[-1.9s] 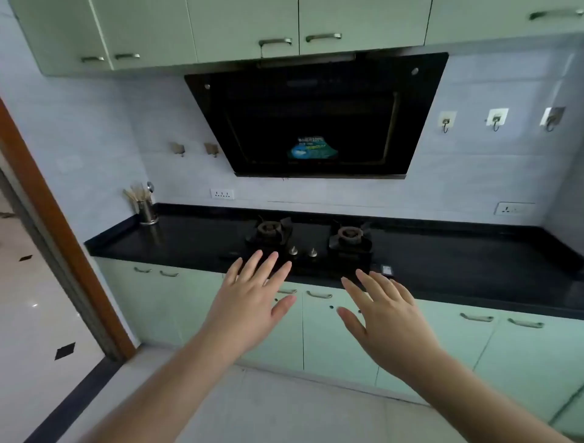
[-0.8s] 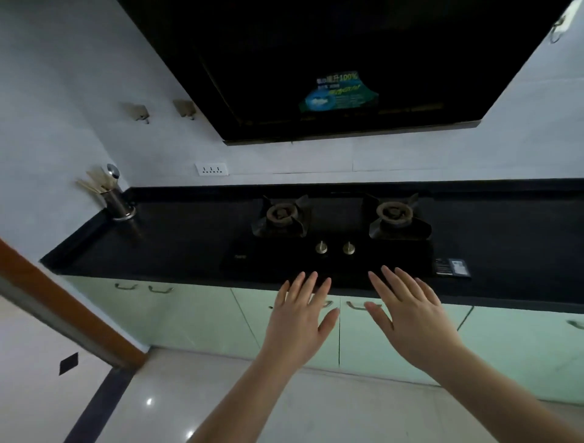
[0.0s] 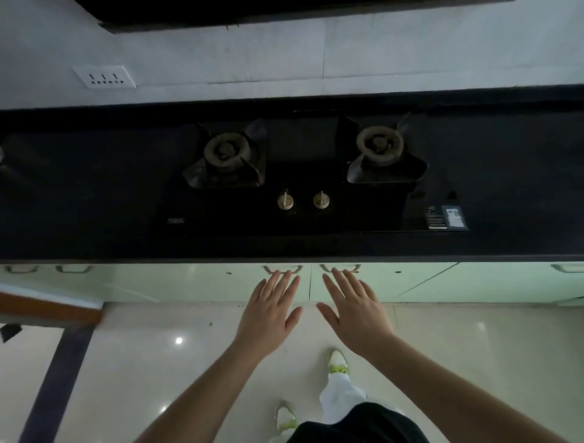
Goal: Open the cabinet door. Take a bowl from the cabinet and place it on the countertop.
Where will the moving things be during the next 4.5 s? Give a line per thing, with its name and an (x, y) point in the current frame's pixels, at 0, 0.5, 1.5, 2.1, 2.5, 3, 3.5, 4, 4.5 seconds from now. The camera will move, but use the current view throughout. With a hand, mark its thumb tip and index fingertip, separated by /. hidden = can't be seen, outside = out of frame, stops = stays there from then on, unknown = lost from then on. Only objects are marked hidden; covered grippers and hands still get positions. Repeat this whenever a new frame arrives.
light green cabinet door: (246, 283) (246, 283) (237, 300) (228, 308) (226, 309) (219, 315) (220, 314) (207, 328) (183, 332)
light green cabinet door: (379, 281) (379, 281) (385, 297) (397, 318) (395, 309) (411, 323) (447, 332) (441, 305) (441, 305)
left hand: (299, 308)/(293, 283) (307, 291)/(298, 268) (280, 346)/(274, 338) (259, 375)/(231, 338) (261, 376)/(259, 369) (255, 393)/(249, 376) (257, 393)/(249, 371) (196, 432)/(189, 407) outside/(120, 419)
right hand: (319, 301)/(326, 272) (316, 287)/(324, 265) (330, 339)/(343, 322) (367, 392)/(380, 374) (342, 362)/(342, 343) (406, 411)/(407, 395) (447, 418)/(451, 402) (334, 411)/(339, 386) (239, 418)/(250, 379)

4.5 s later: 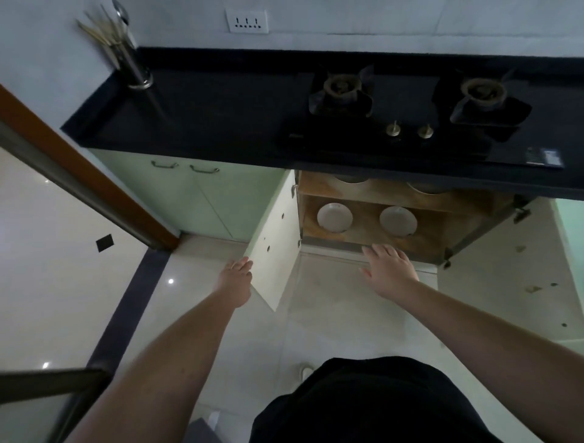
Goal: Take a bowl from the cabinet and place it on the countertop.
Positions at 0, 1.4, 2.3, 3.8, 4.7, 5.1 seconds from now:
light green cabinet door: (276, 239) (278, 208) stops
white shallow "Life" bowl: (351, 179) (351, 179) (351, 179) (353, 187) (352, 192) (350, 204)
left hand: (249, 283)/(249, 269) (348, 202)/(341, 187) (346, 203)/(341, 194) (330, 172)/(327, 167) (316, 183)/(324, 183) (309, 203)/(321, 202)
right hand: (360, 264)/(365, 244) (378, 202)/(383, 187) (362, 203)/(366, 193) (382, 178)/(379, 175) (384, 181)/(374, 181) (383, 194)/(371, 198)

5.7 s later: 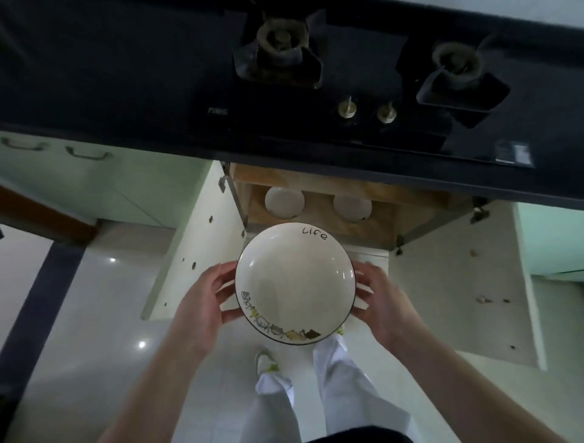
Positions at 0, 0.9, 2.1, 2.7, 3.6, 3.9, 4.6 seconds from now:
white shallow "Life" bowl: (295, 283) (378, 342) outside outside outside outside outside
left hand: (221, 265)/(243, 262) (210, 379)/(240, 332) outside outside outside outside outside
right hand: (357, 266)/(342, 269) (501, 281)/(469, 267) outside outside outside outside outside/(6, 47)

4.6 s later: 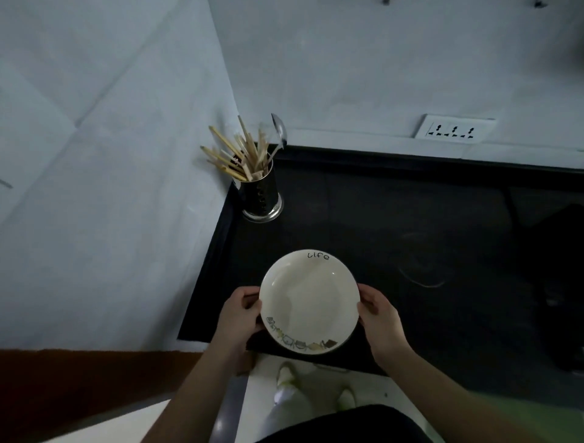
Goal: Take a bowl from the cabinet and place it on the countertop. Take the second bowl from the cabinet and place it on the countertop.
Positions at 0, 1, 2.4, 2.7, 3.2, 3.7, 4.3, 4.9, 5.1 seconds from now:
white shallow "Life" bowl: (309, 301) (292, 272) (291, 265) (291, 265) (291, 265) (291, 265) hidden hidden hidden
left hand: (263, 298)/(261, 289) (247, 273)/(249, 263) (292, 375)/(279, 329) outside/(258, 383) outside outside unknown
right hand: (354, 300)/(356, 284) (329, 268)/(331, 255) (360, 383)/(367, 330) outside/(358, 397) outside outside unknown

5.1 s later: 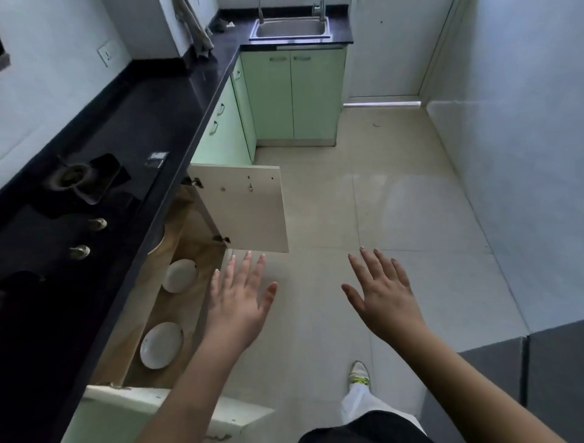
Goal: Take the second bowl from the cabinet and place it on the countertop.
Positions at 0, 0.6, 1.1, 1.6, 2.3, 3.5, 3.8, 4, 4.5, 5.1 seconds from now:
left hand: (272, 282)/(257, 249) (248, 218)/(224, 202) (199, 211)/(177, 206) (179, 200)/(159, 207) (187, 231)/(171, 239) (180, 266)/(163, 272) (179, 265)/(165, 273) (179, 263)/(164, 270) (180, 263)/(163, 268) (135, 254)/(132, 255)
right hand: (345, 283)/(352, 252) (317, 202)/(312, 184) (234, 182)/(227, 167) (199, 178)/(188, 171) (192, 221)/(177, 215) (182, 252)/(172, 246) (180, 253)/(172, 246) (180, 252)/(172, 246) (177, 246)/(171, 243) (162, 221)/(159, 223)

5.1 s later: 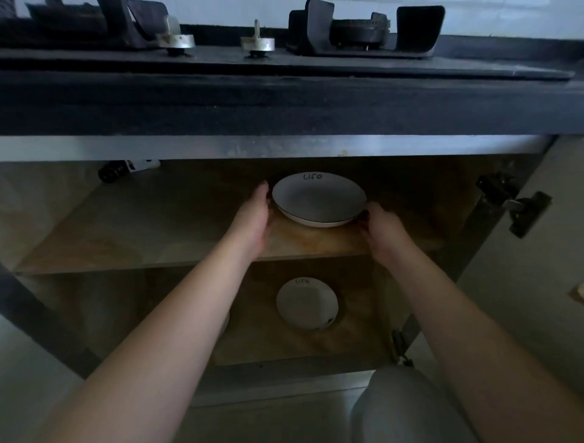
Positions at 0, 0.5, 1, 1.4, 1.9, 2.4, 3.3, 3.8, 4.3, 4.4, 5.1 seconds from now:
white shallow "Life" bowl: (319, 198) (316, 207) (315, 210) (304, 234) (271, 269) (225, 287) hidden hidden hidden hidden hidden
left hand: (266, 184)/(271, 189) (248, 186)/(262, 193) (249, 181)/(259, 192) (238, 197)/(247, 216) (174, 238)/(208, 245) (78, 256)/(153, 260) unknown
right hand: (364, 206)/(359, 208) (374, 214)/(365, 215) (377, 202)/(370, 205) (374, 214)/(354, 224) (337, 240)/(321, 250) (294, 256)/(277, 261) unknown

